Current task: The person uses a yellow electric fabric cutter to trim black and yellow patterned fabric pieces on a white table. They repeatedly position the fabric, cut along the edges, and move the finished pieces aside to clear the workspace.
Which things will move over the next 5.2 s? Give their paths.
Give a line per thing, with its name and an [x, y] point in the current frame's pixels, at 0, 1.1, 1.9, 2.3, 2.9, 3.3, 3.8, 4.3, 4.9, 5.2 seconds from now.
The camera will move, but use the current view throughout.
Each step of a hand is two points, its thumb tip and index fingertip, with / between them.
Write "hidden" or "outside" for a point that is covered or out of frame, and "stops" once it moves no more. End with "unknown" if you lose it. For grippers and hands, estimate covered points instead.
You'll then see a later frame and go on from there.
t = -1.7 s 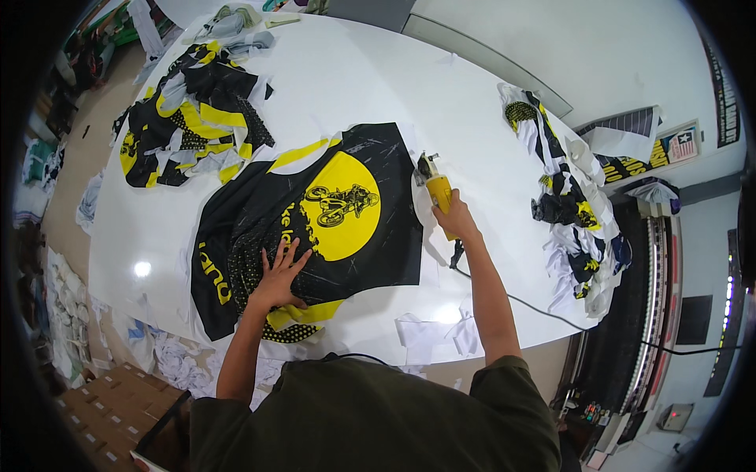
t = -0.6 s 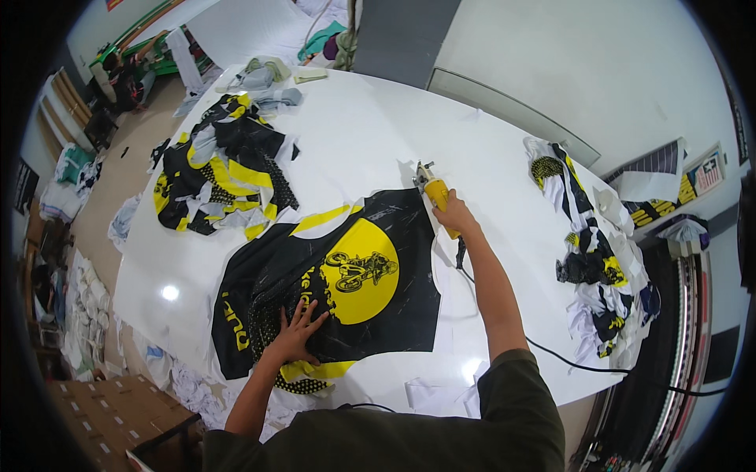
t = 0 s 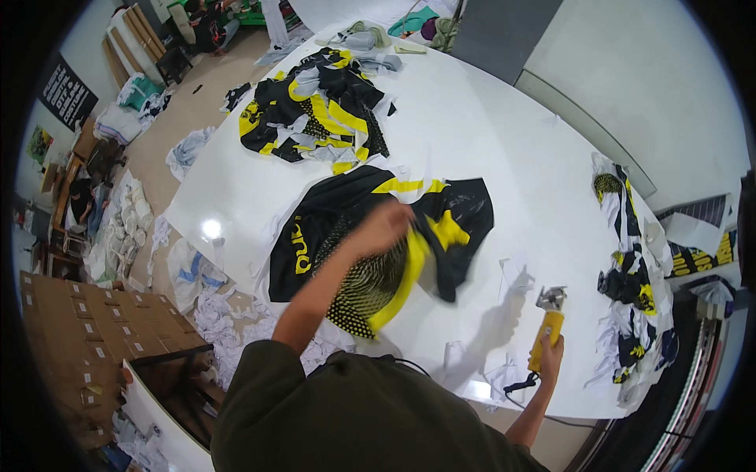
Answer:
yellow electric fabric cutter: [549, 327] [533, 384] [535, 361] [504, 349] [455, 335] [456, 305] [466, 278] [478, 242] [489, 199] [498, 173]
black and yellow motorcycle-print panel: [396, 250] [292, 148] stops
black 'ebike land' sleeve panel: [295, 242] [441, 293] [436, 165] [418, 181] [416, 185] [413, 186] hidden hidden [411, 188] [416, 189]
white fabric offcut: hidden [457, 247] [509, 175] [483, 217] [488, 234] [495, 233] [512, 294] [526, 358] stops
left hand: [401, 224]/[404, 217] [463, 326]/[477, 303] [485, 205]/[466, 168] [459, 254]/[460, 211] [425, 258]/[419, 218] [421, 269]/[412, 230] unknown
right hand: [546, 335]/[548, 336] [528, 390]/[527, 389] [526, 371]/[534, 368] [495, 360]/[508, 356] [442, 351]/[463, 348] [441, 321]/[462, 320] [453, 294]/[474, 292] [467, 257]/[485, 256] [479, 211]/[499, 210] [489, 184]/[507, 186]

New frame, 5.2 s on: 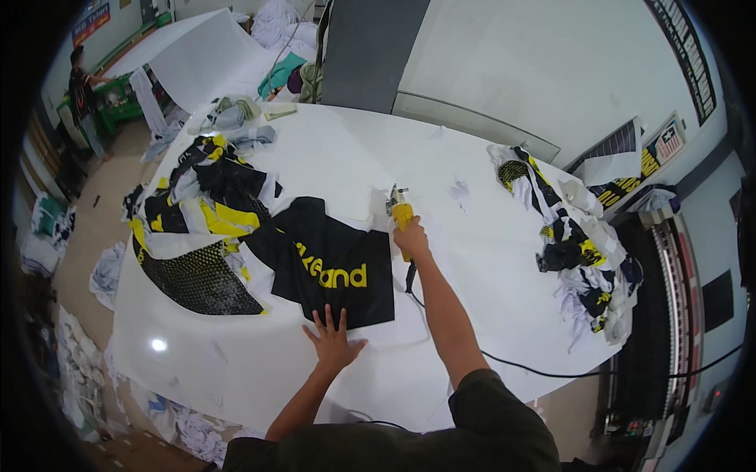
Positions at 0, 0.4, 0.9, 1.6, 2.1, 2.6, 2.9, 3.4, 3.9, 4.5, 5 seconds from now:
yellow electric fabric cutter: [402, 215] [480, 306] [514, 367] [534, 369] [491, 372] [442, 407] [441, 394] [441, 370] [444, 324] [443, 279] [445, 253]
black 'ebike land' sleeve panel: [328, 264] [318, 282] [348, 344] [425, 320] [384, 268] [367, 289] [366, 288] [366, 288] [367, 288] [362, 290] [359, 292]
left hand: [363, 345]/[341, 313] [372, 306]/[356, 281] [379, 332]/[365, 308] [432, 275]/[428, 257] [410, 349]/[388, 308] [379, 378]/[366, 329] [379, 378]/[367, 328] unknown
right hand: [397, 230]/[415, 223] [474, 314]/[485, 313] [509, 375]/[515, 373] [528, 377]/[534, 373] [486, 389]/[499, 379] [437, 423]/[453, 413] [433, 410]/[451, 402] [435, 386]/[453, 377] [437, 341]/[453, 334] [438, 293]/[453, 287] [441, 268]/[458, 263]

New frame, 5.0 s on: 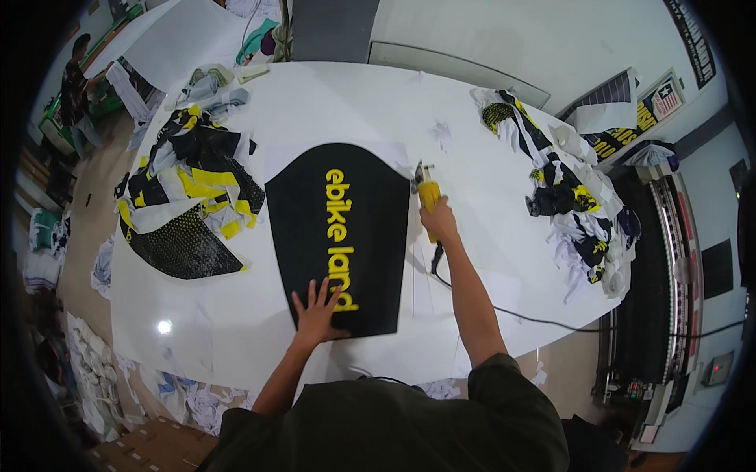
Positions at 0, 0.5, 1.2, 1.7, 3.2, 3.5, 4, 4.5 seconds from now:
yellow electric fabric cutter: [428, 195] [454, 317] [473, 359] [454, 354] [480, 288] [484, 274] [484, 254] [482, 236]
black 'ebike land' sleeve panel: [339, 240] [295, 271] [386, 256] [381, 258] stops
left hand: [345, 340]/[335, 289] [343, 224]/[322, 206] [401, 281]/[391, 242] [348, 316]/[334, 265] stops
right hand: [424, 211]/[442, 205] [450, 329]/[462, 325] [463, 376]/[480, 369] [441, 369]/[460, 366] [470, 302]/[487, 299] [476, 290]/[492, 285] [480, 271]/[495, 262] [482, 254]/[493, 240]

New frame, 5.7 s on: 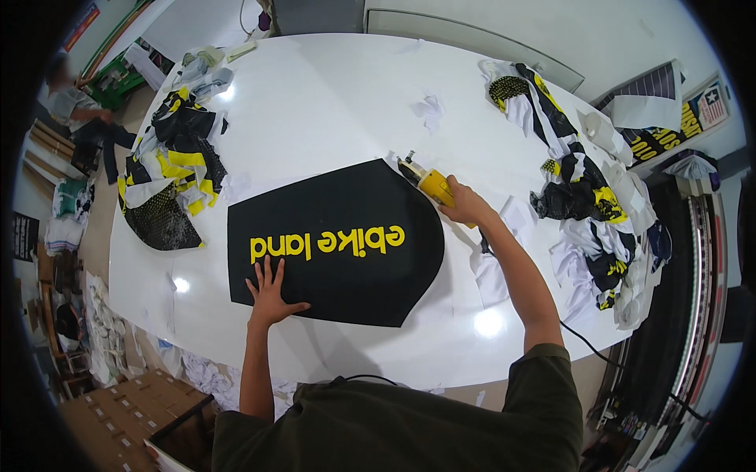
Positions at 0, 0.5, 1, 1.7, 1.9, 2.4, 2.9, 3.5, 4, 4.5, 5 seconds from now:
yellow electric fabric cutter: [433, 186] [418, 172] [419, 160] [479, 274] [479, 286] [428, 321] [397, 309] [398, 262] [400, 220] [400, 178] [425, 211]
black 'ebike land' sleeve panel: hidden [334, 245] [301, 264] [345, 264] [334, 228] [309, 239] [312, 242] hidden hidden [319, 245] [326, 265]
right hand: [442, 209]/[449, 185] [423, 193]/[433, 169] [414, 177]/[432, 165] [470, 292]/[483, 279] [471, 303]/[485, 292] [422, 347]/[442, 328] [382, 339]/[402, 328] [379, 291]/[401, 281] [381, 244]/[402, 236] [382, 198]/[403, 188] [400, 222]/[418, 221]

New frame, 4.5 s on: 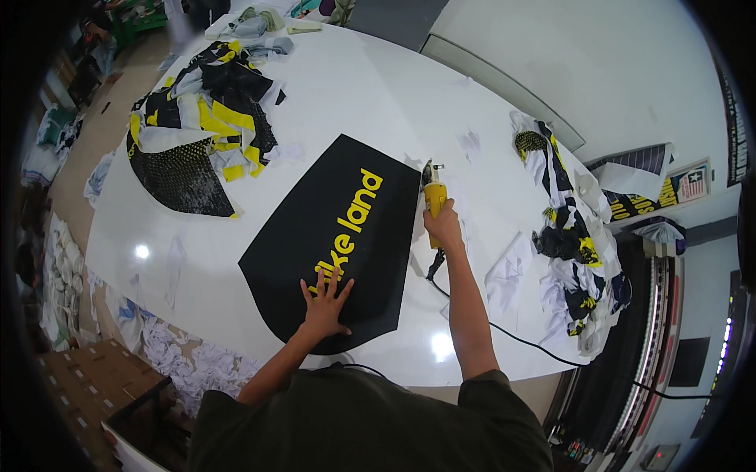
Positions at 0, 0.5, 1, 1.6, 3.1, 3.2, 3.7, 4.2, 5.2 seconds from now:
yellow electric fabric cutter: [435, 197] [448, 231] [467, 363] [483, 371] [499, 343] stops
black 'ebike land' sleeve panel: [340, 242] [344, 262] [224, 87] stops
white fabric sheet with black printed panels: [546, 163] [546, 163] [546, 163] [546, 163] [552, 170] [548, 167] [511, 207] [509, 235] [461, 214]
left hand: [347, 336]/[351, 282] [335, 312]/[335, 296] [320, 160]/[292, 122] [483, 299]/[493, 274] [330, 314]/[319, 304] [331, 309]/[321, 299] [381, 288]/[377, 279] [358, 264]/[347, 258] [388, 269]/[388, 251]
right hand: [427, 211]/[445, 207] [438, 236]/[450, 238] [462, 370]/[465, 371] [485, 375]/[481, 376] [508, 168]/[512, 165] [477, 175]/[478, 169] [448, 277]/[442, 273] [497, 299]/[485, 290] [504, 241]/[505, 232]

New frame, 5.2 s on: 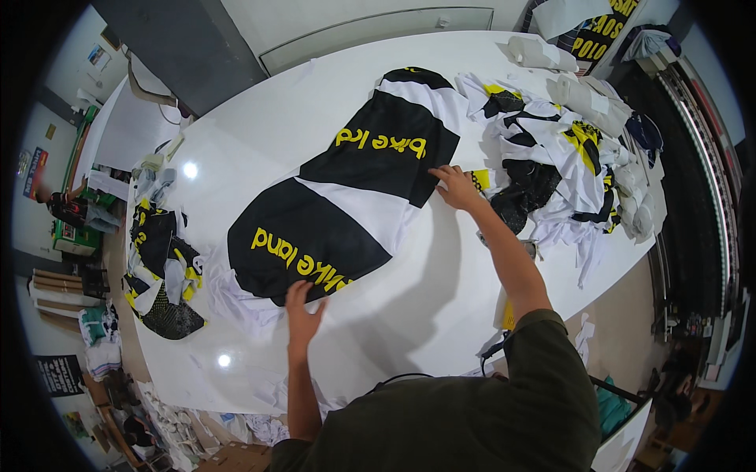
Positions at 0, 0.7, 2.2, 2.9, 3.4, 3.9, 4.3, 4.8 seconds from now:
white fabric sheet with black printed panels: [348, 206] [265, 358] [282, 342] [178, 212] [146, 278] [270, 245] [270, 247] [281, 256]
left hand: [319, 299]/[307, 286] [191, 334]/[165, 326] [250, 452]/[241, 440] [61, 265]/[50, 253] [104, 323]/[92, 311] [226, 328]/[226, 316] [232, 319]/[217, 308] [256, 343]/[225, 331]
right hand: [441, 185]/[436, 175] [532, 230]/[535, 196] [348, 366]/[352, 360] outside [627, 110]/[623, 90] [532, 191]/[527, 178] [424, 247]/[422, 226] [428, 271]/[432, 248]

